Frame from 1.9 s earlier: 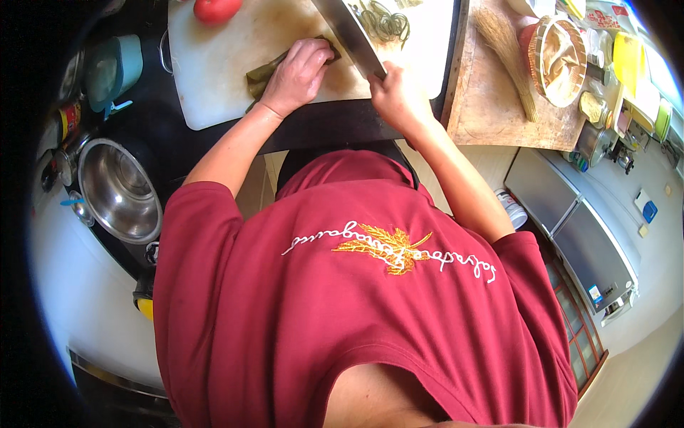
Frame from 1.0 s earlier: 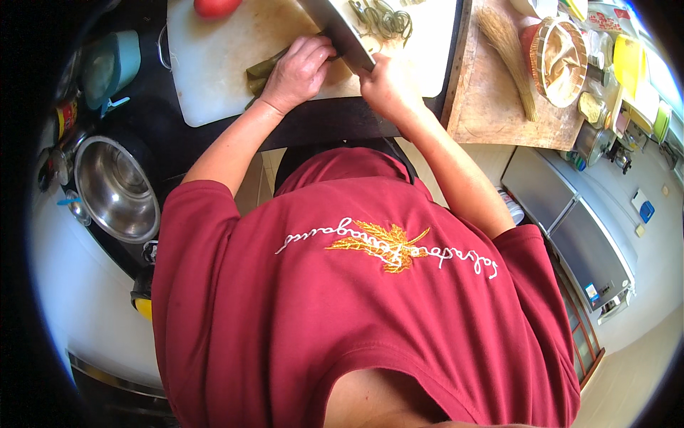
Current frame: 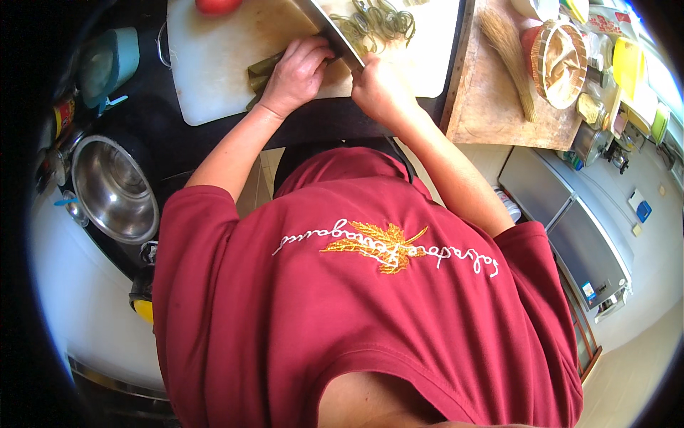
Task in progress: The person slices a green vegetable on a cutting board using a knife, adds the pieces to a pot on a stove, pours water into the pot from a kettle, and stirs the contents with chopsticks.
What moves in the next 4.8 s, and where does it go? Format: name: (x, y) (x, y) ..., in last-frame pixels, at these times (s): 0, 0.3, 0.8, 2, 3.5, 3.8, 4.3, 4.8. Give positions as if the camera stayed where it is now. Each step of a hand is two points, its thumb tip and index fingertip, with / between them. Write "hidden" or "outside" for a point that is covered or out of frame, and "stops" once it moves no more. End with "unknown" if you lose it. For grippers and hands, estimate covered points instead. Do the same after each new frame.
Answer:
steel cleaver with wooden handle: (336, 36) (354, 33) (346, 53) (343, 55) (334, 42) (339, 30) (337, 49) (333, 35)
left hand: (320, 61)/(329, 54) (323, 62)/(330, 54) (320, 61)/(324, 53) (315, 67)/(319, 59) stops
right hand: (359, 76)/(369, 76) (366, 68)/(376, 70) (379, 106)/(389, 105) (376, 108)/(385, 105) (347, 76)/(362, 71) (347, 58)/(359, 58) (354, 88)/(366, 86) (341, 63)/(354, 62)

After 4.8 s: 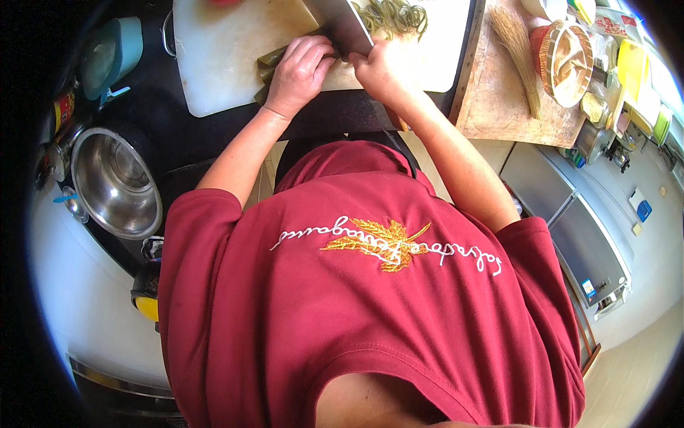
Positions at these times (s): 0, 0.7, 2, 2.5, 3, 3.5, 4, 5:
steel cleaver with wooden handle: (345, 27) (350, 33) (353, 24) (346, 42) (345, 28) (361, 35) (363, 25) (261, 40)
rolled green kelp sheets: (278, 63) (281, 62) (291, 61) (295, 61) (294, 62) (296, 63) (292, 67) (295, 73)
pile of sliced kelp strips: (392, 18) (392, 18) (392, 18) (392, 18) (392, 18) (392, 18) (392, 18) (344, 10)
small dark kelp scrap: hidden hidden hidden hidden hidden (316, 51) (299, 20) (273, 13)
left hand: (328, 59)/(329, 49) (316, 66)/(327, 48) (319, 57)/(319, 45) (319, 54)/(316, 43) (322, 58)/(315, 42) (316, 50)/(311, 39) (283, 9)/outside (268, 49)/(262, 49)
right hand: (354, 55)/(366, 55) (360, 60)/(376, 58) (357, 49)/(373, 49) (364, 79)/(376, 75) (353, 54)/(367, 53) (368, 67)/(381, 65) (381, 66)/(387, 60) (340, 34)/(342, 28)

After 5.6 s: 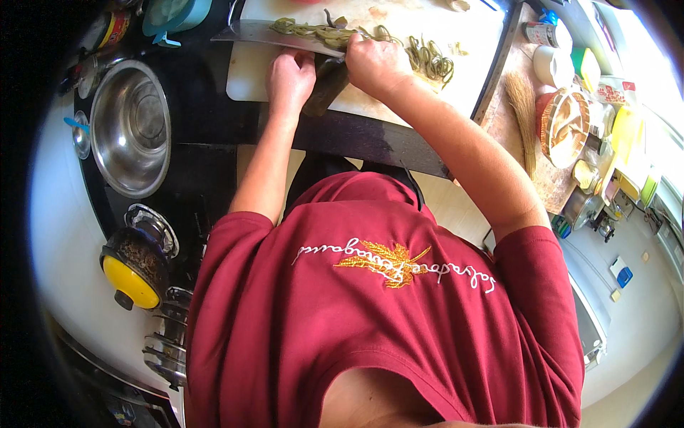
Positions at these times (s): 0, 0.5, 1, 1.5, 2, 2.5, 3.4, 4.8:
steel cleaver with wooden handle: (294, 41) (318, 31) (309, 28) (431, 43) (451, 71) (451, 73) hidden (439, 95)
rolled green kelp sheets: (323, 83) (332, 76) (327, 74) (337, 77) (328, 77) stops
pile of sliced kelp strips: (390, 48) (393, 73) stops
small dark kelp scrap: (336, 20) (336, 20) (336, 20) (336, 20) (351, 35) (292, 112) (198, 361) (138, 327)
yellow pot lid with black knob: (129, 284) (129, 284) (129, 284) (129, 284) (129, 284) (129, 284) (129, 284) (85, 235)
left hand: (317, 57)/(311, 52) (366, 86)/(352, 55) (363, 83)/(352, 54) (345, 58)/(340, 40) (335, 33)/(333, 26) (295, 86)/(298, 83) (205, 330)/(195, 322) (135, 298)/(127, 297)
right hand: (357, 62)/(362, 51) (378, 64)/(383, 58) (364, 58)/(371, 52) (442, 83)/(448, 81) (441, 108)/(453, 127) (444, 101)/(451, 115) (139, 288)/(120, 283) (82, 240)/(58, 247)

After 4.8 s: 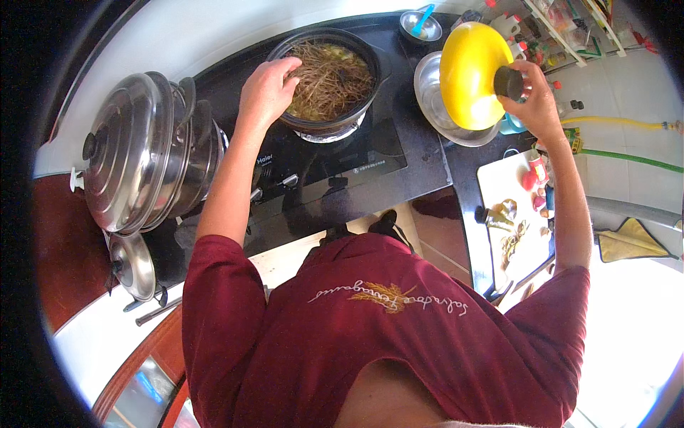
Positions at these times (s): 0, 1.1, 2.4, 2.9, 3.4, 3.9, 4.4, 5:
yellow pot lid with black knob: (478, 77) (489, 120) (452, 101) (444, 105) (456, 108) stops
left hand: (299, 78)/(301, 62) (342, 72)/(338, 69) (293, 229)/(294, 226) (287, 223)/(290, 219) (351, 207)/(356, 204) (380, 240)/(382, 239) (482, 332)/(482, 331) (495, 370)/(493, 369)
right hand: (505, 95)/(513, 66) (510, 142)/(522, 117) (453, 96)/(463, 78) (446, 101)/(459, 86) (439, 192)/(438, 202) (418, 239)/(427, 222) (481, 350)/(482, 347) (458, 386)/(457, 384)

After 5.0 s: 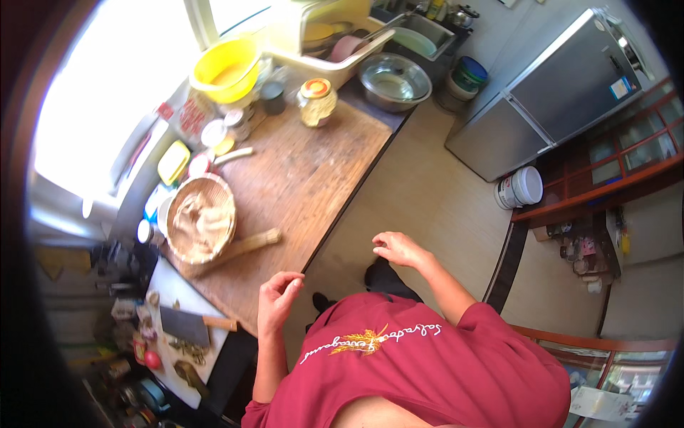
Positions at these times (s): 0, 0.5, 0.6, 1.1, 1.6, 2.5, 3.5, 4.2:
pair of wooden chopsticks: hidden hidden hidden hidden hidden outside (423, 356) outside
left hand: (300, 280)/(303, 277) (380, 169)/(379, 170) (384, 153)/(383, 155) (385, 70)/(384, 73) (400, 88)/(398, 90) (422, 71)/(418, 71) (416, 356)/(401, 370) outside
right hand: (378, 252)/(378, 243) (444, 141)/(444, 145) (450, 112)/(450, 118) (441, 16)/(438, 17) outside outside (436, 367)/(427, 363) outside

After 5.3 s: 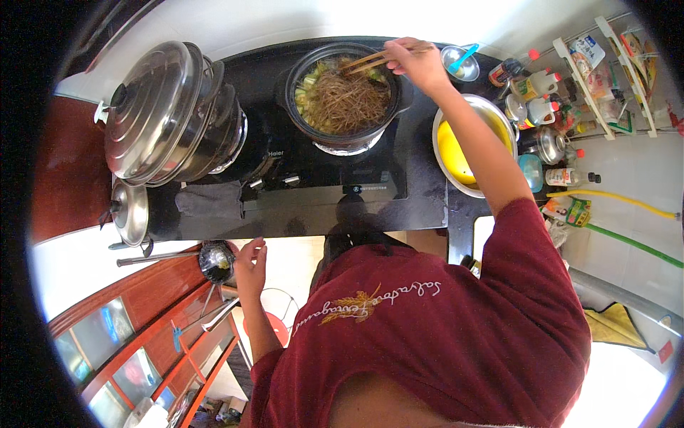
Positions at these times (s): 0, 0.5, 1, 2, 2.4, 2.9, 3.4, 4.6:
pair of wooden chopsticks: (383, 57) (346, 99) (351, 69) (378, 55) (382, 66) (401, 64) (393, 63) (413, 70)
left hand: (264, 248)/(260, 242) (269, 233)/(268, 225) (262, 236)/(261, 229) (260, 237)/(259, 231) (262, 227)/(260, 220) (259, 230)/(258, 223) (261, 226)/(260, 220) (266, 225)/(264, 219)
right hand: (391, 44)/(391, 48) (341, 105)/(341, 100) (337, 70)/(337, 63) (373, 42)/(374, 51) (381, 51)/(380, 59) (403, 42)/(403, 53) (414, 23)/(413, 43) (417, 37)/(423, 57)

